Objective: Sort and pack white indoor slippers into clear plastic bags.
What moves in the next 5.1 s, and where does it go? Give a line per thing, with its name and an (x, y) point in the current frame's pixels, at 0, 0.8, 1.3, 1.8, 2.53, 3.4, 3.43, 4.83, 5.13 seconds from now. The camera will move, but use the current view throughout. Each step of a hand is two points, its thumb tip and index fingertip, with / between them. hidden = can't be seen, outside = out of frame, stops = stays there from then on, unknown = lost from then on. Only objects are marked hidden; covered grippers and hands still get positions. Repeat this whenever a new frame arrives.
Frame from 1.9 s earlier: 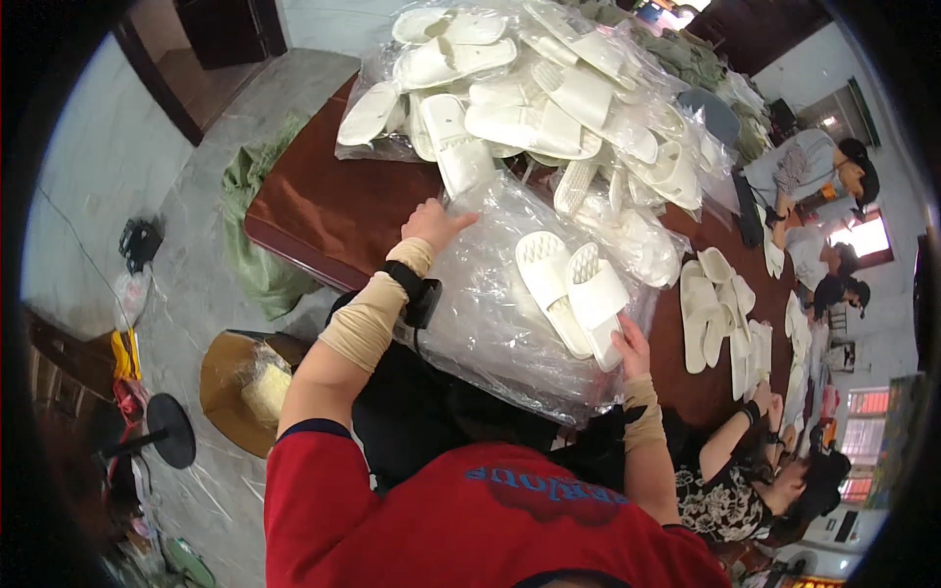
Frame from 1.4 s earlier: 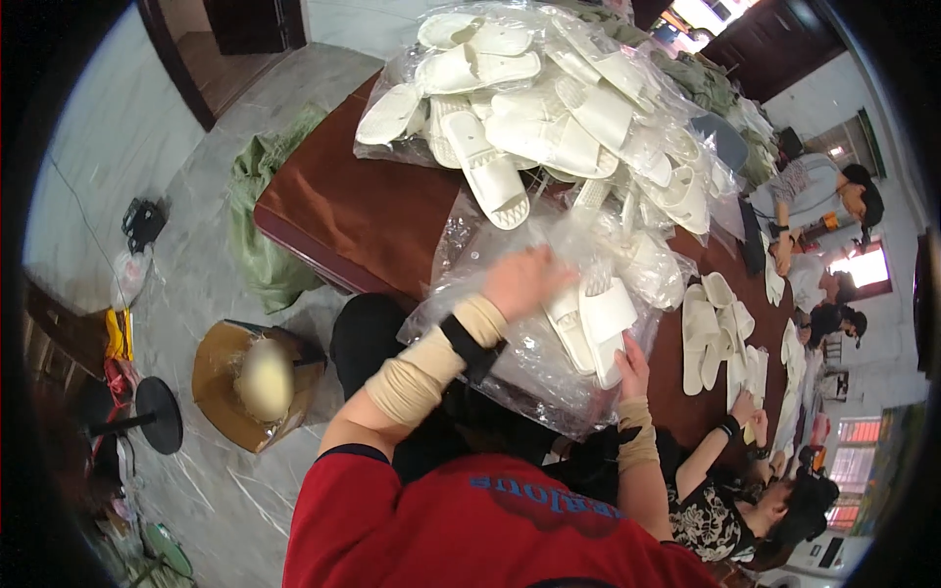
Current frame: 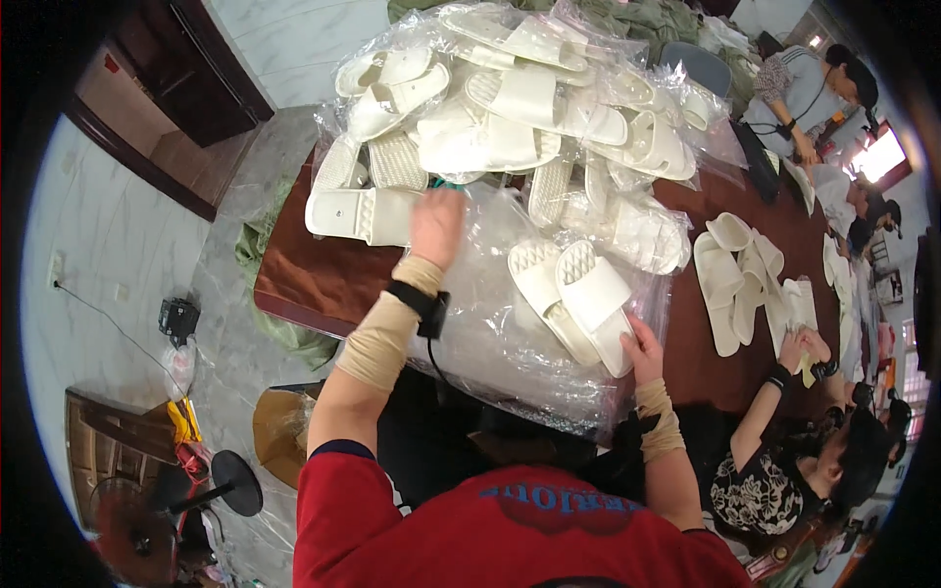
teal-handled scissors: (445, 185) (437, 187) (434, 192) (394, 159) (596, 305) (617, 292) (608, 290) (613, 330) (593, 323)
white slipper: (595, 304) (590, 304) (587, 302) (581, 300) (610, 315) (610, 315) (610, 315) (551, 290) (546, 284)
left hand: (467, 213)/(460, 209) (437, 202)/(434, 200) (433, 198)/(425, 185) (370, 161)/(363, 158) (560, 369)/(583, 368) (512, 297)/(515, 288) (507, 297)/(509, 289) (532, 308)/(528, 305) (529, 307)/(526, 308)
right hand: (622, 338)/(626, 317) (613, 337)/(618, 318) (611, 333)/(613, 314) (607, 336)/(616, 316) (613, 347)/(613, 332) (597, 302)/(618, 281) (592, 292)/(618, 274) (609, 342)/(624, 310) (605, 340)/(602, 307)

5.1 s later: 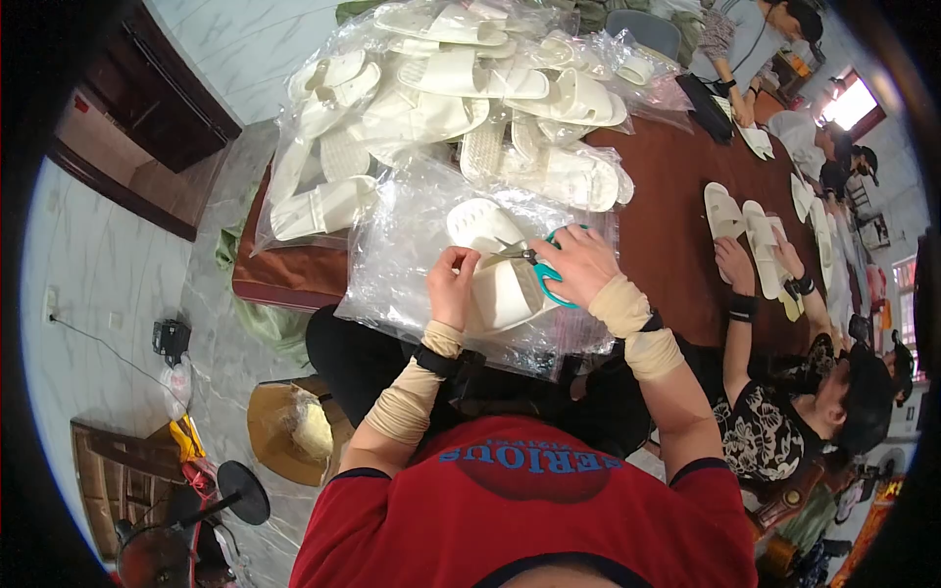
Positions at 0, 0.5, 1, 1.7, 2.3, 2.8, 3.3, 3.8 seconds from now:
teal-handled scissors: (535, 260) (532, 259) (513, 252) (538, 241) (541, 231) (602, 278) stops
white slipper: (507, 297) (507, 297) (507, 297) (507, 297) (507, 297) (507, 297) (490, 305) (551, 317)
left hand: (474, 254)/(472, 257) (475, 258)/(474, 261) (466, 264)/(468, 270) (442, 259)/(451, 264) (388, 253)/(404, 257) (211, 396)/(214, 390) (232, 390)/(224, 391) (452, 261)/(451, 229)
right hand: (550, 276)/(540, 243) (535, 271)/(526, 245) (527, 271)/(520, 244) (545, 248)/(539, 219) (544, 247)/(542, 221) (607, 255)/(611, 248) (503, 300)/(502, 288) (565, 341)/(572, 323)

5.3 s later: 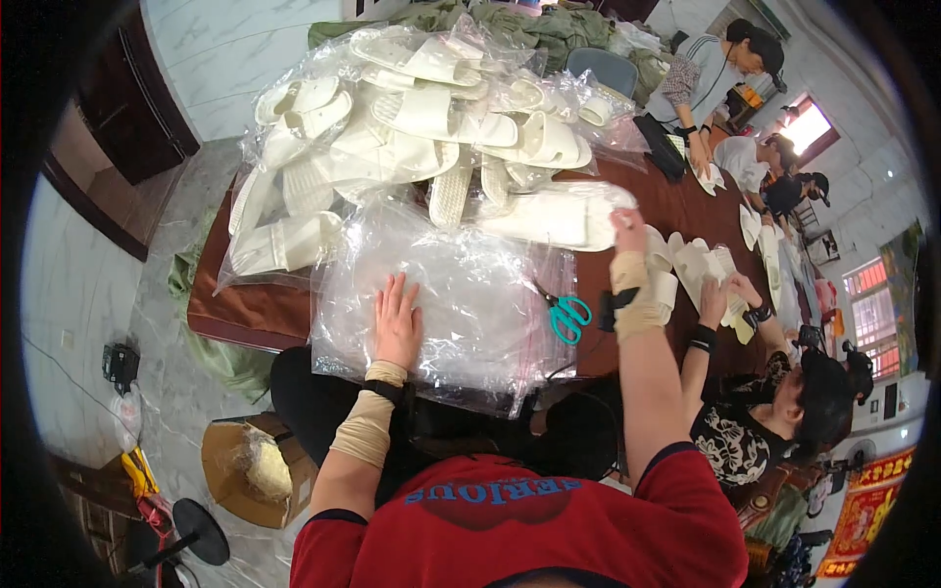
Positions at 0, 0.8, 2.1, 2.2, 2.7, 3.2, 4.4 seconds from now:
white slipper: (556, 218) (395, 315) (381, 319) (372, 314) (459, 251) (460, 253) (426, 328)
white slipper: (576, 198) (421, 289) (390, 283) (386, 275) (440, 296) (442, 274) (439, 277)
clear plastic bag: (547, 215) (413, 289) (413, 300) (402, 298) (469, 276) (470, 270) (424, 309)
left hand: (409, 314)/(410, 289) (399, 319)/(389, 301) (421, 332)/(410, 308) (413, 336)/(400, 312) (405, 307)/(405, 283) (400, 306)/(398, 281) (378, 353)/(369, 322)
right hand: (604, 215)/(609, 211) (448, 223)/(414, 221) (439, 332)/(430, 294) (432, 320)/(426, 284) (518, 287)/(504, 268) (494, 313)/(490, 281) (487, 317)/(466, 293)

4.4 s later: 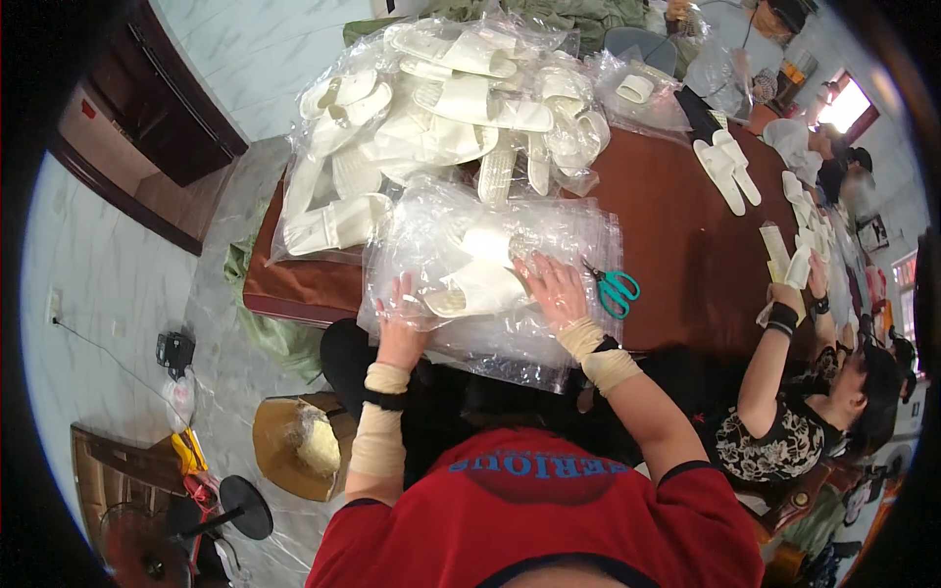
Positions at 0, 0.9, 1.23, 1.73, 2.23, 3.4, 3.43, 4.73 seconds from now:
teal-handled scissors: (612, 287) (612, 287) (612, 287) (612, 287) (605, 291) (580, 298) (577, 295) (621, 298)
white slipper: (478, 291) (624, 270) (558, 273) (514, 316) (529, 319) (529, 319) (529, 319) (462, 320)
white slipper: (493, 244) (631, 221) (538, 173) (514, 252) stops
clear plastic bag: (470, 262) (487, 273) (488, 283) stops
left hand: (435, 321)/(426, 291) (442, 287)/(423, 243) unknown
right hand: (541, 287)/(521, 263) (677, 276)/(660, 245) (613, 260)/(587, 222) (584, 307)/(560, 277) (621, 303)/(621, 280) (587, 318)/(590, 283) (583, 316)/(586, 281) (527, 306)/(527, 297)

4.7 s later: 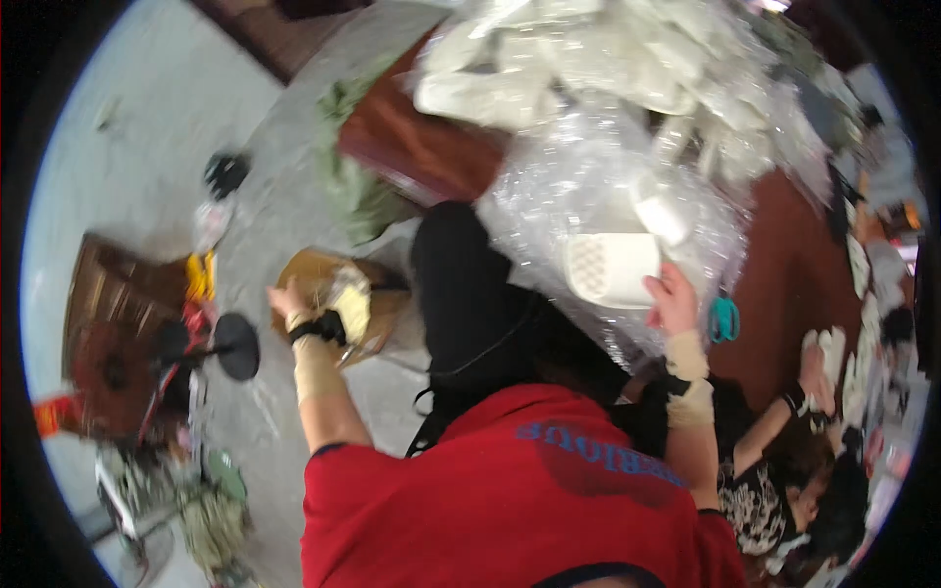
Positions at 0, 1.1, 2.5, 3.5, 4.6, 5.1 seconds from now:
white slipper: (617, 269) (699, 293) hidden (819, 304) stops
white slipper: (662, 216) (658, 221) hidden (835, 288) stops
clear plastic bag: hidden hidden (672, 50) (633, 235) (639, 232) (629, 240)
left hand: (294, 268)/(284, 269) (611, 230)/(630, 200) (626, 234)/(637, 204) (593, 180)/(597, 148) (597, 218)/(578, 158) (597, 214)/(609, 182)
right hand: (655, 283)/(657, 274) (688, 293)/(691, 279) outside (676, 199)/(675, 180) (687, 280)/(714, 248) (661, 278)/(682, 247)

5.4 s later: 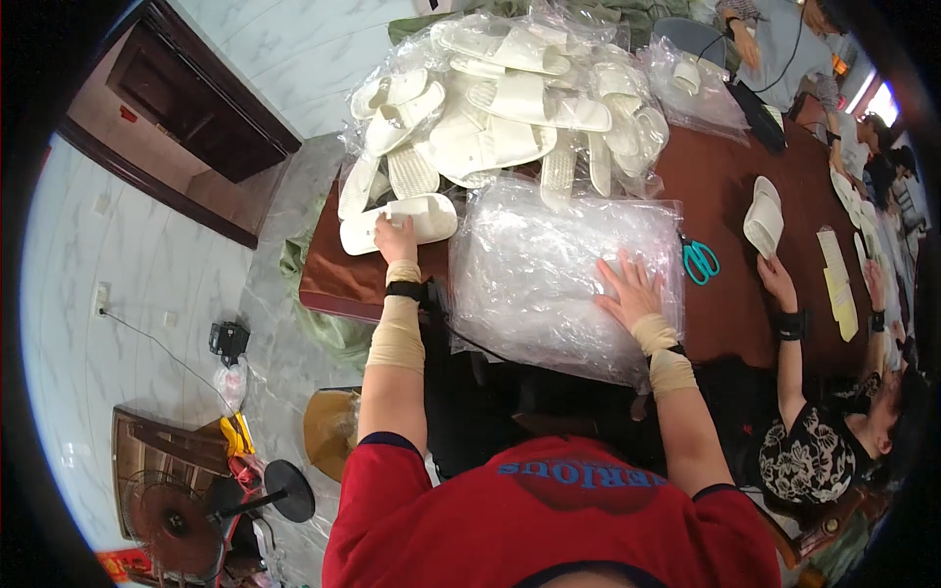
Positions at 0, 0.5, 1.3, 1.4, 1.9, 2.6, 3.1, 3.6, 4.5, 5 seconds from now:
white slipper: (398, 223) (361, 174) (796, 205) (796, 205) (796, 205) (796, 205) hidden hidden hidden hidden
white slipper: (412, 172) (422, 190) (806, 233) (806, 233) (806, 233) (806, 233) hidden hidden hidden hidden
clear bag with white slipper pair: (638, 137) (638, 137) (638, 137) (651, 145) (653, 135) (601, 151) (550, 204) (591, 309) (576, 295) (558, 291)
left hand: (417, 211)/(395, 206) (334, 153)/(343, 155) (686, 88)/(678, 84) (643, 126)/(638, 119) (650, 110)/(640, 114) outside/(594, 1) (513, 21)/(548, 19) (571, 146)/(557, 118) (490, 244)/(500, 234) (488, 250)/(486, 226)

